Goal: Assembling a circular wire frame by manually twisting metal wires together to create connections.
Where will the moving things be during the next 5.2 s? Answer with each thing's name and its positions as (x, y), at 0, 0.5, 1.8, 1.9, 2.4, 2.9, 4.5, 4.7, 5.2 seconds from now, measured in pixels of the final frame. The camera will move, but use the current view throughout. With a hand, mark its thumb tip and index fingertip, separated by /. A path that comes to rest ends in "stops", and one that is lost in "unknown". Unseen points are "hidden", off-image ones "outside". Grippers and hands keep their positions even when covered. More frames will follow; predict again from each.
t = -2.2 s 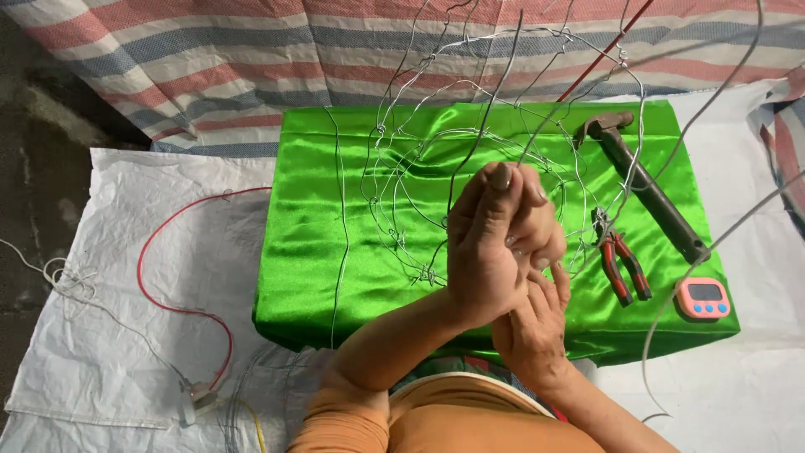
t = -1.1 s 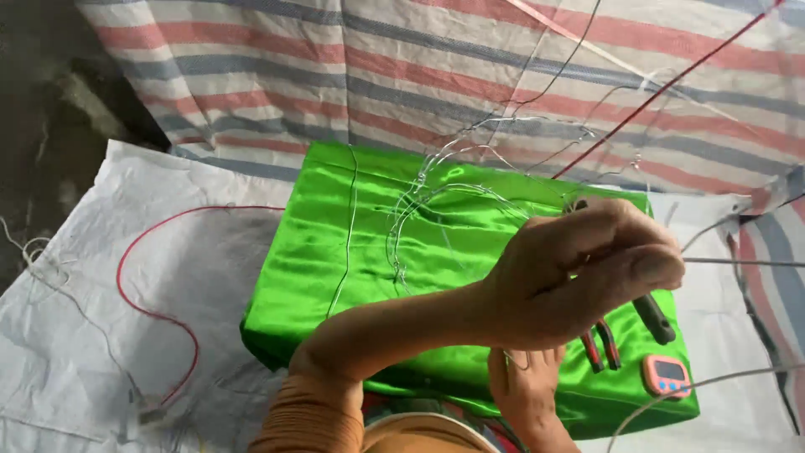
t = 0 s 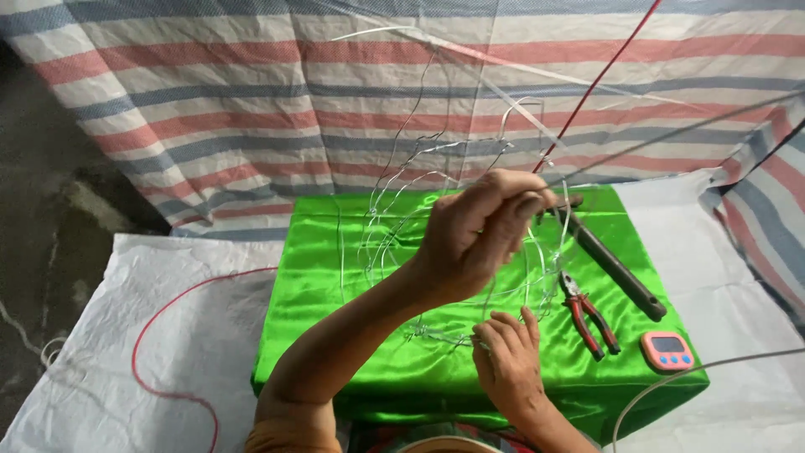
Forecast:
circular metal wire frame: (468, 242) (461, 236) (456, 231) (454, 229) (446, 230) (448, 231) (455, 221) stops
left hand: (531, 207)/(548, 200) (443, 158)/(457, 196) (480, 321)/(477, 289) (472, 317)/(459, 295) (492, 352)/(445, 308) (469, 329)/(450, 325) (472, 315)/(454, 312) stops
right hand: (475, 339)/(476, 330) (474, 334)/(473, 323) (474, 333)/(472, 308) (475, 329)/(470, 315) (472, 342)/(468, 315) (550, 306)/(556, 293) (595, 228)/(594, 222) (535, 217)/(533, 199) unknown

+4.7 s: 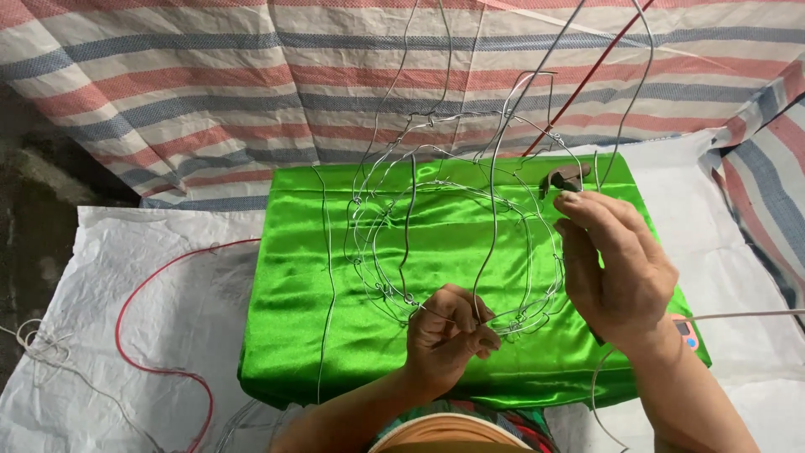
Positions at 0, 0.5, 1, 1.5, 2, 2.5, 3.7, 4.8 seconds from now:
circular metal wire frame: (463, 224) (460, 222) (466, 227) (468, 221) (468, 217) (473, 216) (475, 206) (469, 208)
left hand: (485, 332)/(468, 331) (486, 332)/(471, 330) (485, 339)/(477, 335) (480, 327)/(469, 323) (485, 321)/(471, 316) (489, 317)/(480, 292) (493, 314)/(488, 301) (484, 304)/(481, 295)

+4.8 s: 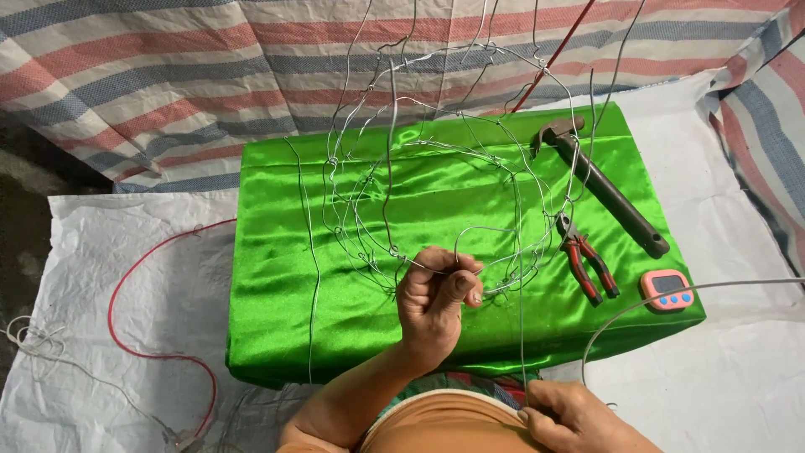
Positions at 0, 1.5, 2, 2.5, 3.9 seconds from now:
circular metal wire frame: (449, 174) (448, 179) (445, 180) (438, 178) (437, 188)
left hand: (466, 281)/(463, 270) (462, 267)/(451, 270) (463, 281)/(459, 265) (469, 280)/(464, 274) (487, 282)/(476, 281)
right hand: (528, 412)/(550, 422) (499, 320)/(494, 317) (501, 268)/(488, 258) (492, 255)/(478, 238) (501, 349)/(490, 361)

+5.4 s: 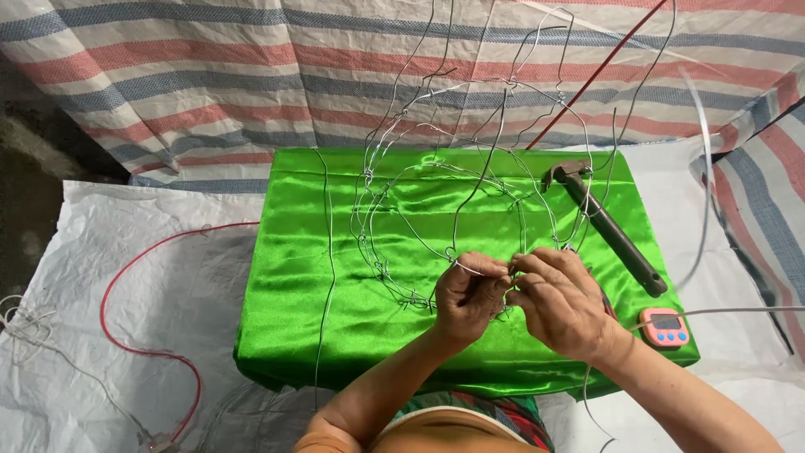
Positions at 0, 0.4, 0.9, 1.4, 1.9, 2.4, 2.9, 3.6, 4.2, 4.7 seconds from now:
circular metal wire frame: (470, 199) (471, 198) (473, 196) (471, 196) (467, 201) (470, 204) (466, 207) (482, 211) (479, 206) (467, 202)
left hand: (503, 278)/(499, 274) (499, 282)/(500, 282) (496, 289)/(498, 286) (488, 293)/(488, 290) (494, 295)/(481, 292) (492, 294)/(484, 290) (510, 298)/(505, 294) (532, 307)/(529, 305) (536, 298)/(538, 293) (508, 289)/(515, 270)
right hand: (504, 297)/(515, 281) (524, 303)/(510, 279) (516, 297)/(503, 271) (510, 296)/(498, 272) (498, 285)/(498, 279) (500, 283)/(509, 261) (646, 186)/(593, 179) (585, 214)/(585, 166) (611, 117)/(605, 54) (594, 152)/(587, 90)

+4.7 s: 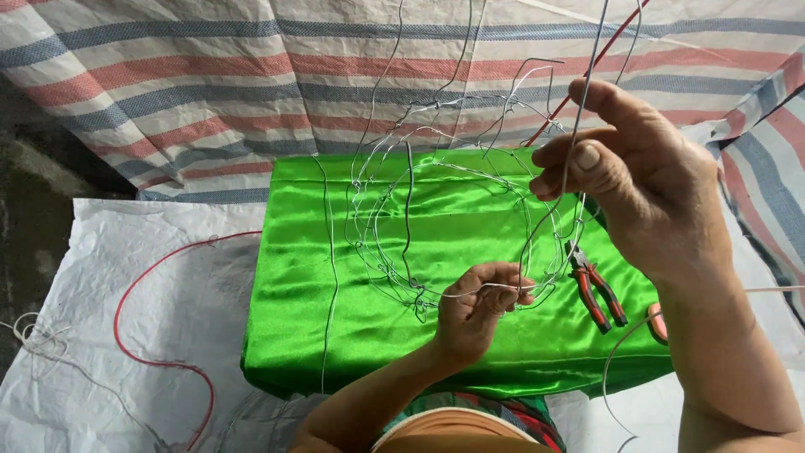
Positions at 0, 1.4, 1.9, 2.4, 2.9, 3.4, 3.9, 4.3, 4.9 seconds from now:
circular metal wire frame: (465, 206) (473, 209) (464, 210) (464, 210) (470, 208) (477, 216) (474, 218) (474, 234) (478, 252)
left hand: (509, 293)/(517, 273) (539, 300)/(553, 291) (504, 348)/(492, 283) (309, 220)/(315, 211) (350, 207)/(357, 202) (360, 253)/(369, 251) (321, 240)/(346, 234) (346, 184)/(348, 179) (410, 209)/(425, 203)
right hand: (584, 156)/(577, 92) (578, 58)/(548, 19) (625, 203)/(662, 136) (595, 226)/(617, 189) (581, 207)/(580, 191) (591, 161)/(589, 152) (583, 165)/(572, 155) (566, 151)/(562, 150) (491, 171)/(488, 160)

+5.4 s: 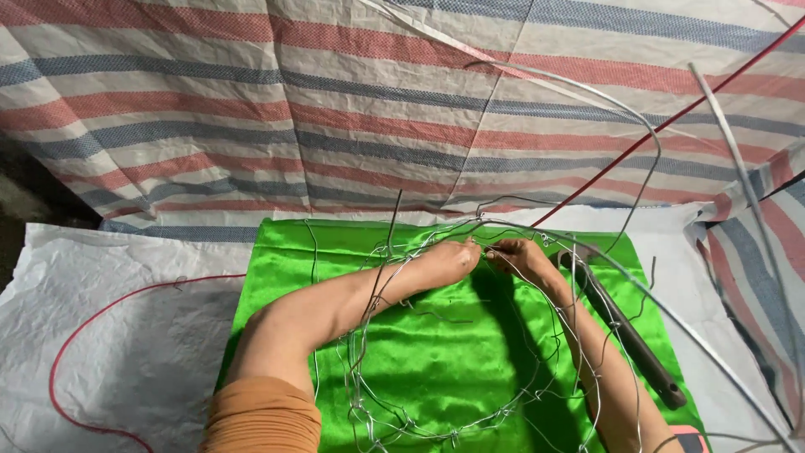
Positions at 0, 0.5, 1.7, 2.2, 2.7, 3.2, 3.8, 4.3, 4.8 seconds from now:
circular metal wire frame: (472, 342) (471, 341) (468, 337) (470, 342) (468, 341) (469, 342) (469, 341) (465, 337) (463, 311)
left hand: (469, 255)/(469, 255) (480, 247)/(473, 253) (481, 231)/(477, 237) (485, 236)/(481, 240) (480, 238)/(475, 239) (477, 234)/(474, 234) (478, 234)/(472, 235) (447, 279)/(455, 265) (288, 294)/(293, 288)
right hand: (487, 257)/(487, 253) (488, 259)/(487, 259) (493, 265)/(493, 265) (512, 273)/(511, 268) (500, 265)/(501, 271) (515, 264)/(518, 278) (514, 266)/(522, 280) (517, 263)/(521, 272) (577, 264)/(578, 271)

